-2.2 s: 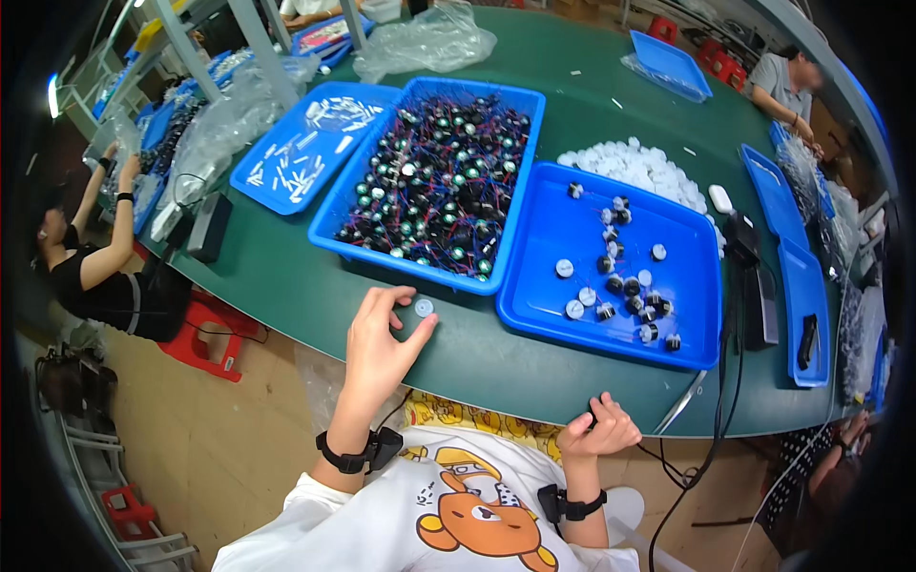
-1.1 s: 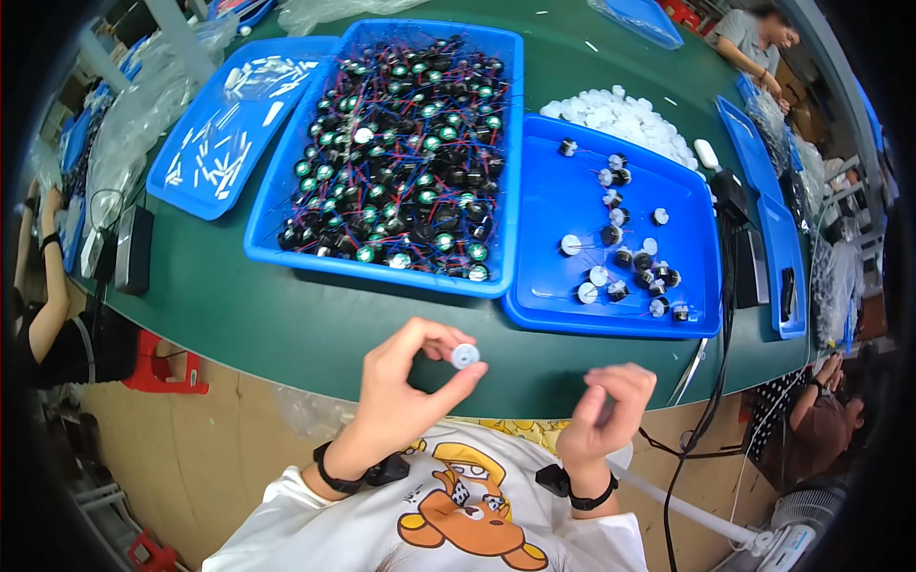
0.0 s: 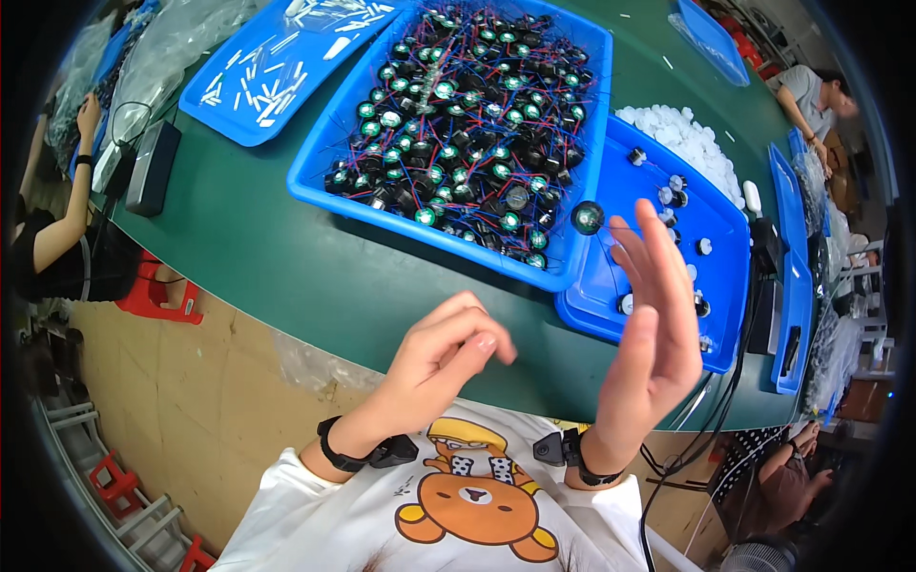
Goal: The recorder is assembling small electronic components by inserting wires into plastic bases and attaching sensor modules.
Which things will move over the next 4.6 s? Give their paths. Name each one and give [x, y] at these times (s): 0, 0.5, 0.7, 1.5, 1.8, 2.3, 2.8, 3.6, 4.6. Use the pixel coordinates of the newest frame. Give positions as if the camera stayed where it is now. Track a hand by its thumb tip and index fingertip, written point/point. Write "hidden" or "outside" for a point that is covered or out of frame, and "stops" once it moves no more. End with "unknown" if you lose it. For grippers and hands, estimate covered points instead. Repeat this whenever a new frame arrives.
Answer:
white round plastic base: [514, 363] [550, 400] [546, 409] [553, 416] [542, 394] [544, 390] [531, 390] [553, 407] [555, 421]
black sensor module with wires: [587, 217] [586, 410] [579, 416] [647, 417] hidden hidden hidden hidden hidden
left hand: [490, 340]/[486, 361] [568, 406]/[568, 414] [570, 415]/[564, 423] [550, 395]/[574, 414] [535, 389]/[560, 388] [531, 386]/[554, 374] [514, 375]/[540, 370] [535, 405]/[558, 384] [528, 427]/[556, 401]
right hand: [649, 301]/[652, 222] [566, 522]/[629, 465] [587, 503]/[651, 462] [621, 401]/[619, 391] [631, 402]/[614, 394] [581, 432]/[578, 422] [583, 432]/[587, 415] [584, 429]/[596, 415] [575, 428]/[593, 421]

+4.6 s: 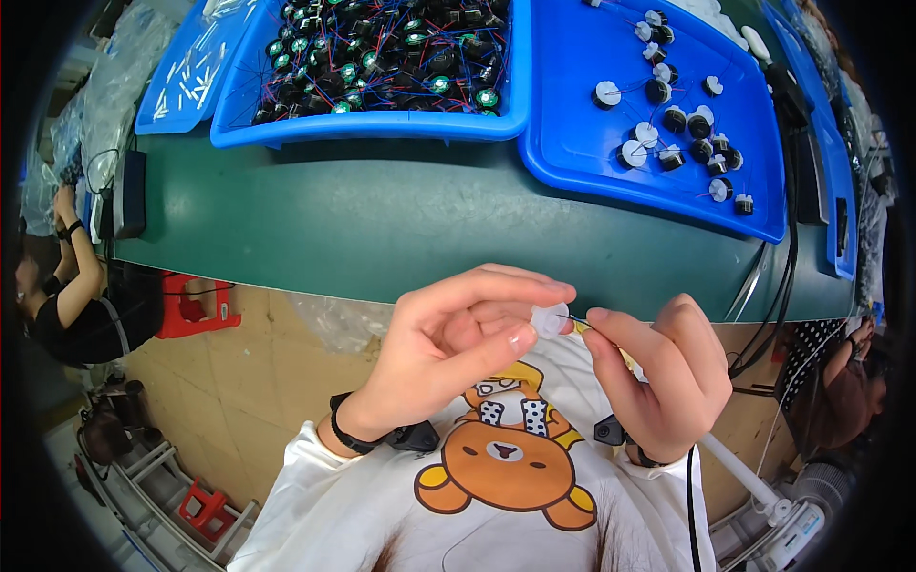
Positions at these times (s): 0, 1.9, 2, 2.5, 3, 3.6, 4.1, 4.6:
white round plastic base: [550, 320] [550, 364] [550, 363] [545, 359] [539, 355] [536, 350] [546, 355] [547, 349]
black sensor module with wires: hidden hidden hidden [629, 394] [640, 385] [628, 381] [618, 377] hidden
left hand: [518, 335]/[550, 292] [524, 376]/[550, 324] [522, 377]/[549, 325] [518, 372]/[543, 327] [517, 367]/[532, 322] [513, 364]/[530, 317] [519, 366]/[524, 301] [521, 361]/[526, 309]
right hand: [590, 330]/[607, 314] [567, 363]/[592, 345] [567, 363]/[592, 344] [552, 380]/[581, 333] [589, 363]/[609, 344] [565, 368]/[596, 343] [564, 371]/[573, 338] [572, 362]/[588, 331]

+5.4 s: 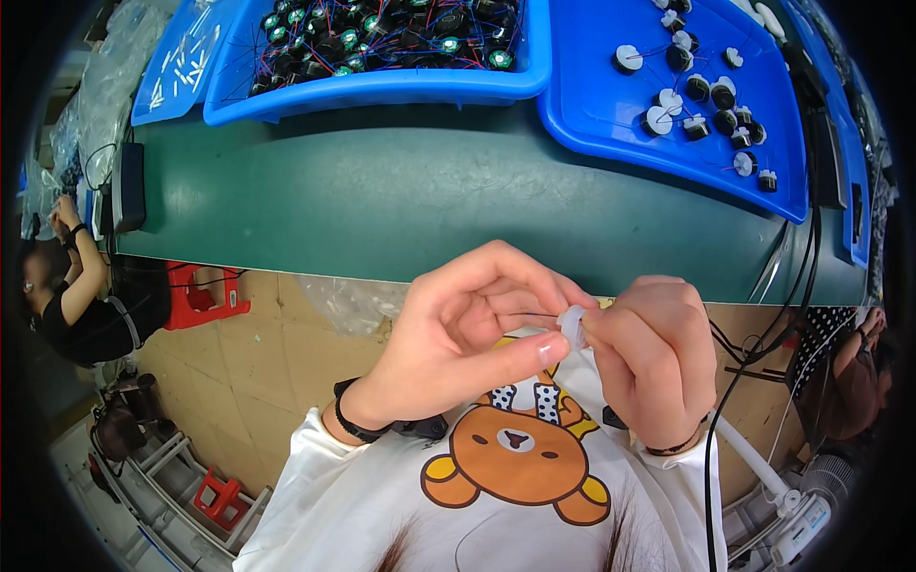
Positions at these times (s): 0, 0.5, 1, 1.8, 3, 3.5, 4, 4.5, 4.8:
white round plastic base: [572, 327] [565, 330] [565, 329] [574, 330] [567, 326] [575, 333] [586, 349] [579, 346] [577, 349]
black sensor module with wires: hidden [626, 350] [625, 355] hidden [613, 342] [604, 347] [606, 350] [599, 349] [598, 350]
left hand: [551, 348]/[553, 300] [543, 351]/[541, 300] [547, 353]/[540, 300] [549, 359]/[556, 300] [547, 363]/[549, 297] [556, 368]/[560, 310] [562, 381]/[565, 334] [558, 370]/[554, 350] [556, 373]/[552, 353]
right hand: [587, 352]/[597, 304] [591, 366]/[610, 313] [579, 389]/[616, 324] [606, 326]/[610, 310] [566, 389]/[617, 321] [552, 389]/[610, 327] [554, 399]/[610, 343] [549, 397]/[601, 343] [547, 398]/[600, 346]

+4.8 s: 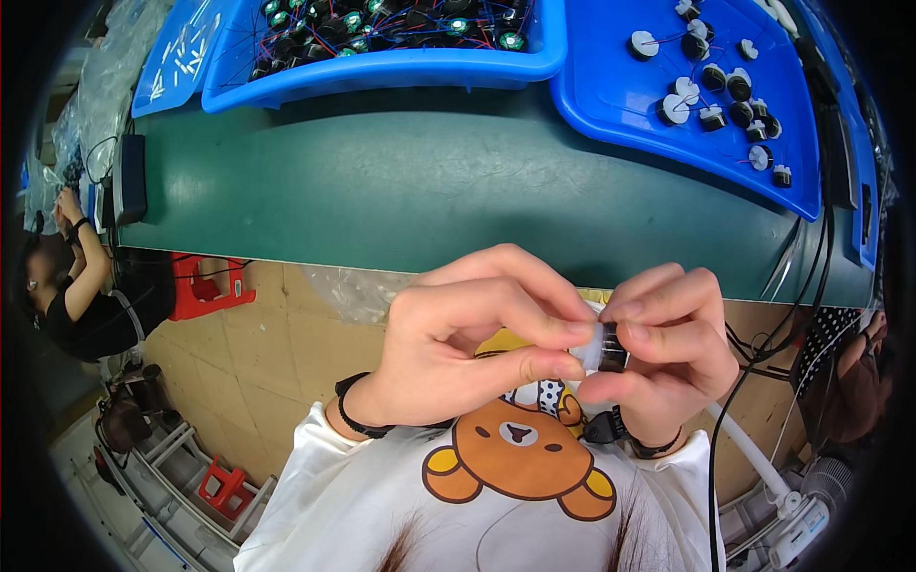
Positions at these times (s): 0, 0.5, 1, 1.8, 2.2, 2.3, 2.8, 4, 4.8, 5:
white round plastic base: [591, 346] [606, 331] [583, 311] [597, 350] [596, 378] [597, 375] [598, 375] [600, 350] [602, 336] [602, 333]
black sensor module with wires: [613, 347] [626, 332] [597, 292] [598, 326] [601, 358] [600, 355] [602, 357] [592, 373] [596, 350] [592, 356]
left hand: [568, 371]/[565, 350] [587, 364]/[580, 319] [576, 347]/[562, 268] [567, 356]/[584, 301] [565, 371]/[585, 331] [564, 366]/[584, 329] [559, 362]/[586, 328] [598, 401]/[581, 308] [602, 376]/[578, 364] [600, 374]/[599, 345]
right hand: [558, 397]/[615, 344] [562, 391]/[624, 316] [571, 341]/[593, 252] [595, 356]/[609, 287] [582, 388]/[607, 324] [576, 384]/[606, 323] [582, 367]/[614, 319] [578, 368]/[612, 330] [585, 346]/[597, 315] [581, 341]/[590, 318]

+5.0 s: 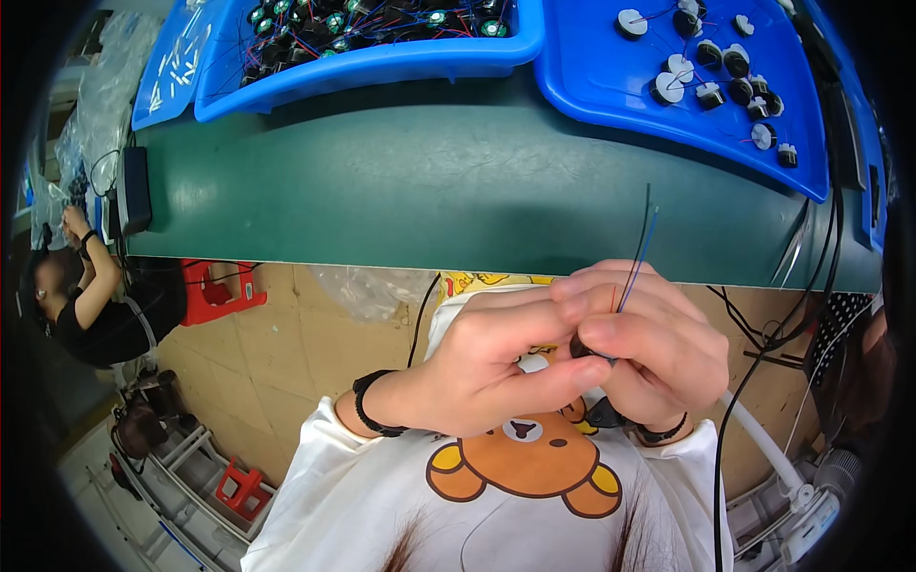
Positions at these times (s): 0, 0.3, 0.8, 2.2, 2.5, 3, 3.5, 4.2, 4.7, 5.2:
white round plastic base: [597, 325] [599, 321] [600, 319] hidden hidden hidden [590, 317] [586, 317] [619, 323] [625, 340]
black sensor module with wires: [587, 349] [591, 336] [591, 342] [578, 328] [580, 337] [583, 339] [588, 342] [584, 340] [617, 346] [613, 363]
left hand: [596, 368]/[595, 337] [586, 371]/[603, 322] [575, 361]/[619, 331] [601, 349]/[600, 311] [602, 362]/[589, 332] [601, 360]/[589, 355] [571, 330]/[611, 334] [566, 324]/[589, 333] [567, 347]/[586, 293] [578, 370]/[596, 329]
right hand: [577, 334]/[580, 309] [583, 324]/[580, 294] [577, 344]/[620, 279] [570, 321]/[578, 284] [566, 333]/[566, 302] [546, 348]/[551, 333] [562, 342]/[590, 275] [572, 327]/[619, 321] [579, 343]/[656, 306] [585, 388]/[645, 311]

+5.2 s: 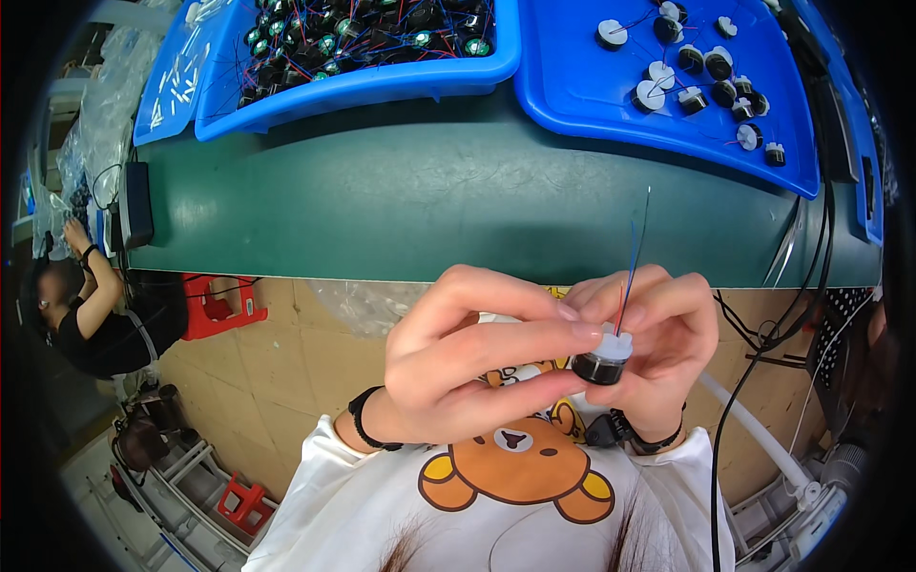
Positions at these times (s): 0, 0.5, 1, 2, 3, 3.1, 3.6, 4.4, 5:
white round plastic base: [610, 345] [592, 339] [575, 340] [563, 328] hidden hidden hidden hidden hidden
black sensor module with wires: [598, 368] [587, 363] [575, 361] [560, 348] hidden hidden hidden hidden hidden
left hand: [565, 376]/[579, 334] [559, 358]/[568, 348] [551, 356]/[564, 350] [534, 346]/[540, 300] [324, 115]/[316, 86] [360, 96]/[355, 61] [260, 75]/[252, 10] [303, 67]/[283, 9] [263, 98]/[245, 40]
right hand: [572, 392]/[627, 315] [563, 369]/[598, 336] [565, 357]/[588, 348] [557, 352]/[595, 312] [680, 199]/[686, 179] [682, 201]/[688, 182] [681, 200]/[685, 184] outside outside

